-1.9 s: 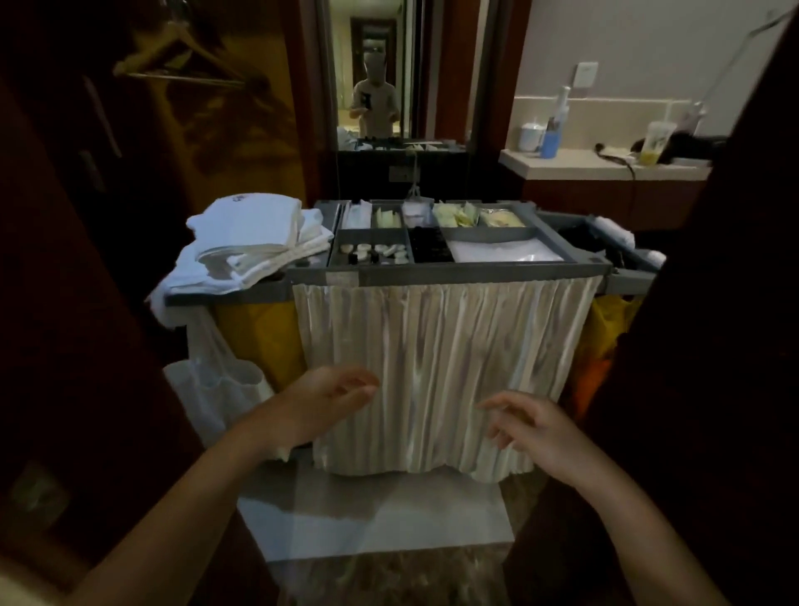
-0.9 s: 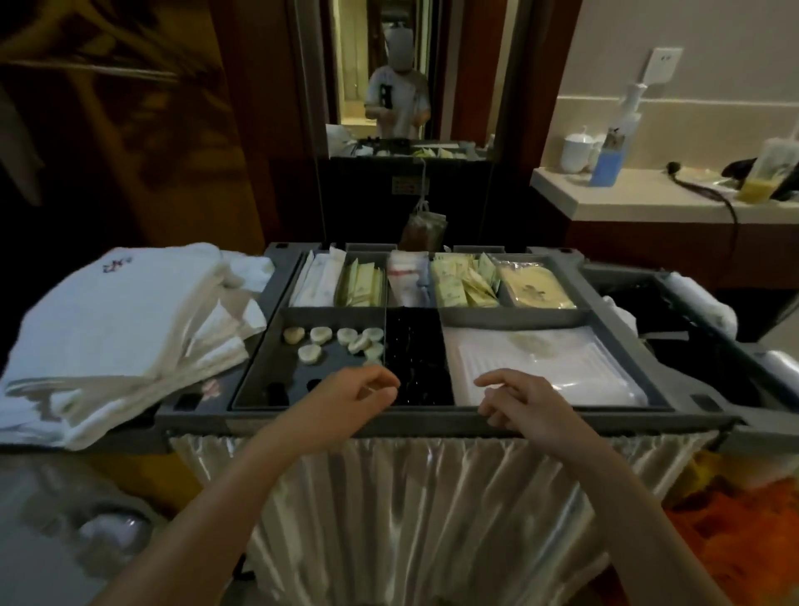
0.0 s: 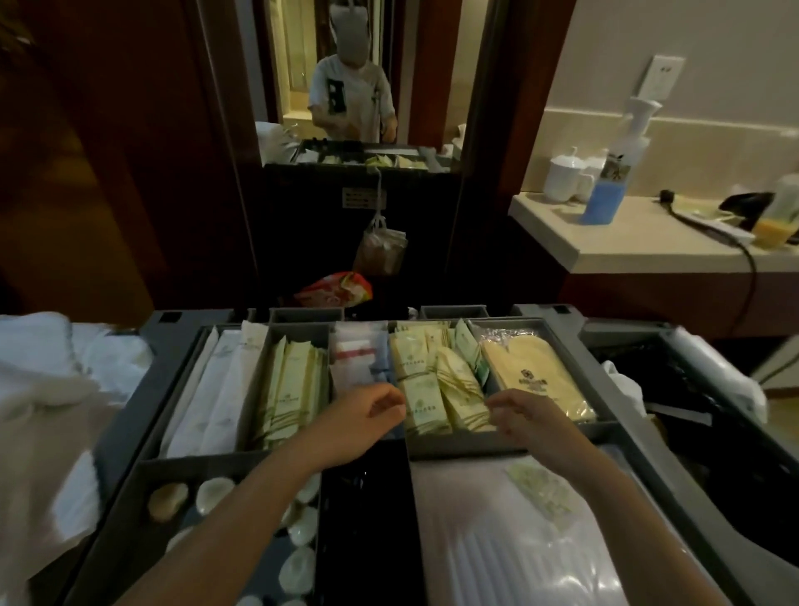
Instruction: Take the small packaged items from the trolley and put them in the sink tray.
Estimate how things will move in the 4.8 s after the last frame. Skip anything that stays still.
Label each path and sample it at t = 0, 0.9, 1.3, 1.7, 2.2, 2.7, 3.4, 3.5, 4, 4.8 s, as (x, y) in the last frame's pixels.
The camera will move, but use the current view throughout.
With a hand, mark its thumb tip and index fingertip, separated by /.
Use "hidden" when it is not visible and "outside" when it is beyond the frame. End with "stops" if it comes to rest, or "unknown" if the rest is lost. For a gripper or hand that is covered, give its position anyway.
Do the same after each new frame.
pale yellow striped sachet: (426, 404) (426, 404) (426, 404) (426, 404) (439, 379) (402, 367) (316, 403) (253, 434) outside hidden
pale yellow striped sachet: (462, 391) (439, 369) (439, 366) (443, 369) (448, 361) (445, 377) (384, 377) (352, 396) outside hidden
left hand: (404, 401)/(411, 396) (438, 385)/(433, 376) (436, 374)/(433, 380) (433, 355)/(432, 372) (435, 373)/(436, 369) (385, 362)/(378, 356) (308, 391)/(311, 399) (248, 415)/(249, 435) outside unknown
right hand: (492, 411)/(479, 406) (446, 368)/(446, 353) (443, 369)/(453, 336) (463, 350)/(451, 338) (459, 344)/(456, 331) (454, 358)/(466, 334) (385, 352)/(384, 318) (344, 368)/(345, 324) outside unknown

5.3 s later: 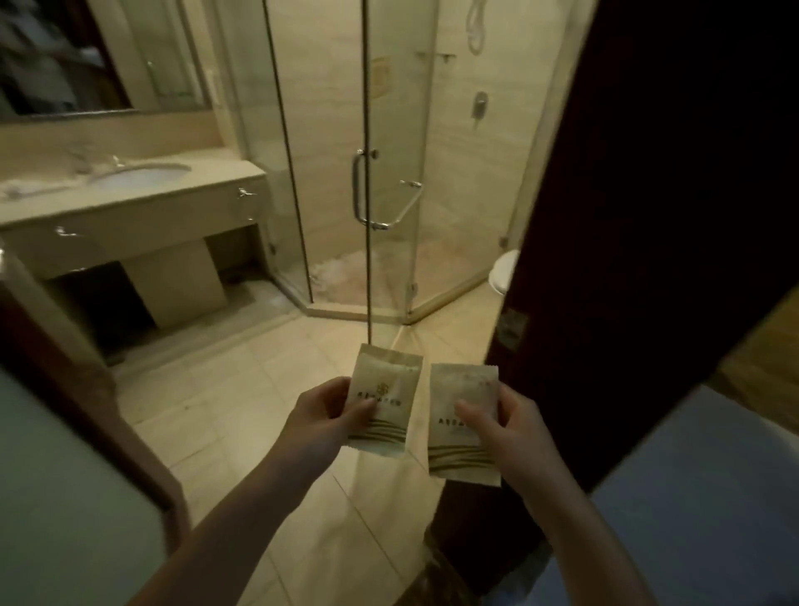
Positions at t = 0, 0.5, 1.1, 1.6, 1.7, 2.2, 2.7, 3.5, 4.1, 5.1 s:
pale yellow striped sachet: (382, 400) (228, 298) (163, 224) (124, 185) (112, 171) (71, 128) (67, 137) (35, 157) (51, 180) (46, 177)
pale yellow striped sachet: (463, 424) (290, 289) (234, 211) (197, 177) (187, 170) (140, 133) (123, 131) (79, 142) (61, 163) (60, 178)
left hand: (376, 402)/(383, 394) (215, 292)/(223, 287) (157, 218)/(159, 215) (119, 181)/(125, 178) (107, 168)/(113, 166) (64, 122)/(68, 120) (62, 136)/(64, 133) (33, 159)/(25, 155) (46, 182)/(42, 178) (48, 180)/(47, 176)
right hand: (457, 401)/(450, 385) (281, 273)/(277, 266) (226, 202)/(223, 196) (192, 171)/(189, 161) (183, 166)/(178, 153) (134, 129)/(133, 120) (120, 127)/(115, 114) (83, 143)/(77, 136) (66, 166)/(62, 161) (71, 192)/(70, 186)

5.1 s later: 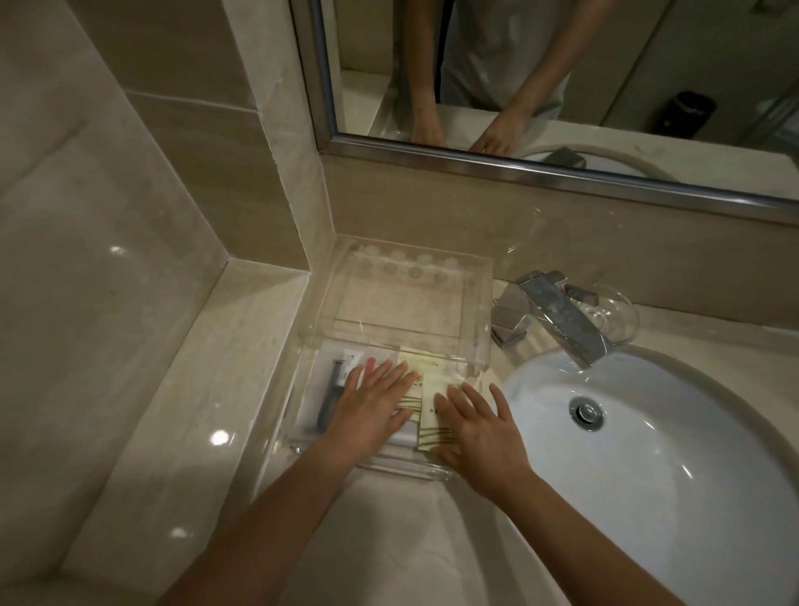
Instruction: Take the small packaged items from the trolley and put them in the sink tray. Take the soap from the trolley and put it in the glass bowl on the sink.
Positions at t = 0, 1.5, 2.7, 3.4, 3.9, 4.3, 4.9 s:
pale yellow striped sachet: (413, 381) (499, 522) hidden hidden hidden hidden hidden
pale yellow striped sachet: (439, 407) (528, 514) hidden hidden hidden hidden hidden
left hand: (412, 401)/(417, 362) outside unknown
right hand: (441, 481)/(449, 422) outside unknown

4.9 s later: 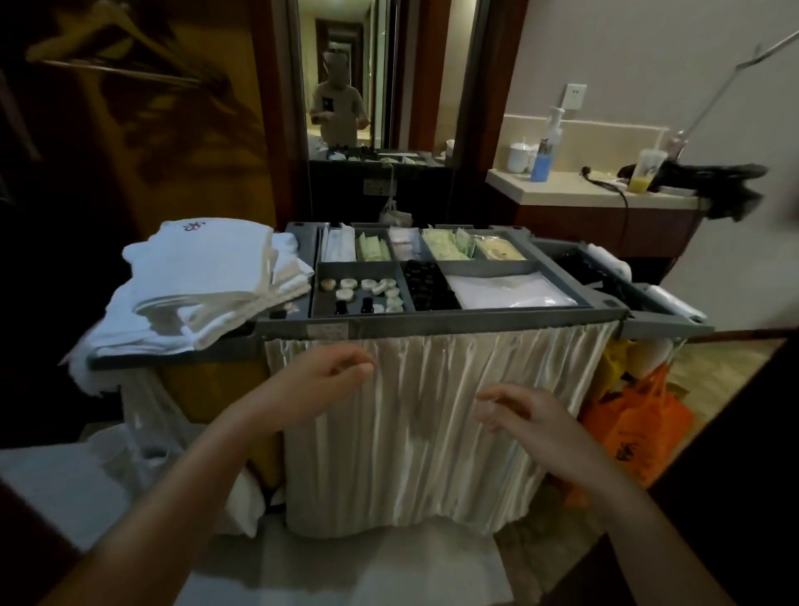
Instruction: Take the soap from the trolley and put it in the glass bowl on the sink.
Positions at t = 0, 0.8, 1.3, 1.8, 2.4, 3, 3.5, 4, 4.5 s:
white heart-shaped soap: hidden hidden (378, 285) (378, 285) (376, 286) (375, 292) (375, 297) (376, 280) (395, 274)
left hand: (373, 363)/(387, 367) (411, 257)/(415, 260) (369, 242)/(372, 242) (346, 280)/(347, 276) (350, 297)/(350, 284) (351, 299)/(348, 291) (353, 296)/(351, 288) (364, 298)/(364, 289) (371, 308)/(382, 298)
right hand: (481, 406)/(468, 400) (467, 264)/(458, 263) (418, 247)/(412, 245) (376, 266)/(371, 265) (372, 287)/(371, 282) (373, 291)/(370, 282) (374, 296)/(370, 283) (370, 282)/(368, 270) (387, 275)/(387, 264)

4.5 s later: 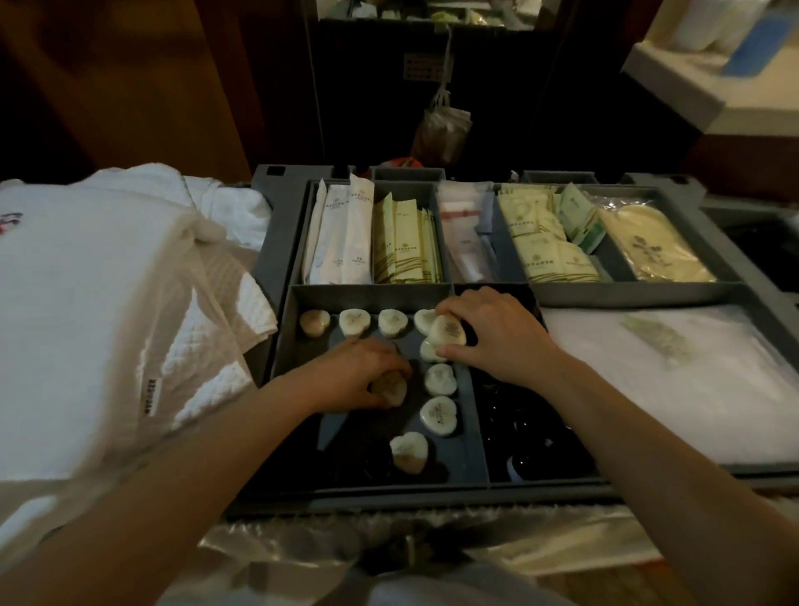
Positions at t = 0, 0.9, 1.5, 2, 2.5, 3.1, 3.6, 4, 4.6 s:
white heart-shaped soap: (390, 387) (351, 325) (197, 570) hidden hidden hidden hidden hidden hidden
white heart-shaped soap: (447, 331) (416, 285) (270, 413) hidden hidden hidden hidden hidden hidden
left hand: (394, 400)/(416, 368) (373, 339)/(346, 310) (255, 577)/(180, 531) unknown
right hand: (431, 347)/(432, 307) (404, 303)/(393, 262) (285, 469)/(224, 421) unknown

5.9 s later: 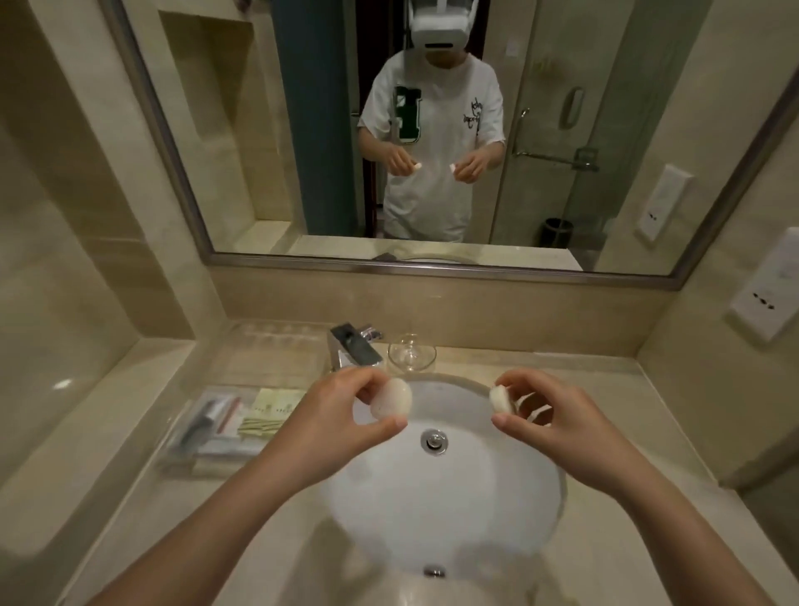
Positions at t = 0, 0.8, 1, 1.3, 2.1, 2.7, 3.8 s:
white heart-shaped soap: (391, 400) (422, 357) (409, 352) (405, 353) stops
white heart-shaped soap: (501, 400) (458, 345) (451, 345) (439, 347) (420, 353) stops
left hand: (405, 420)/(400, 391) (427, 364)/(417, 351) (413, 357)/(402, 344) (409, 359)/(398, 342) (407, 365)/(398, 349) (408, 363)/(398, 350) (412, 373)/(403, 355)
right hand: (490, 419)/(492, 393) (452, 356)/(456, 342) (445, 357)/(452, 343) (433, 359)/(438, 344) (421, 361)/(415, 342) (424, 337)/(422, 339) (428, 365)/(423, 352)

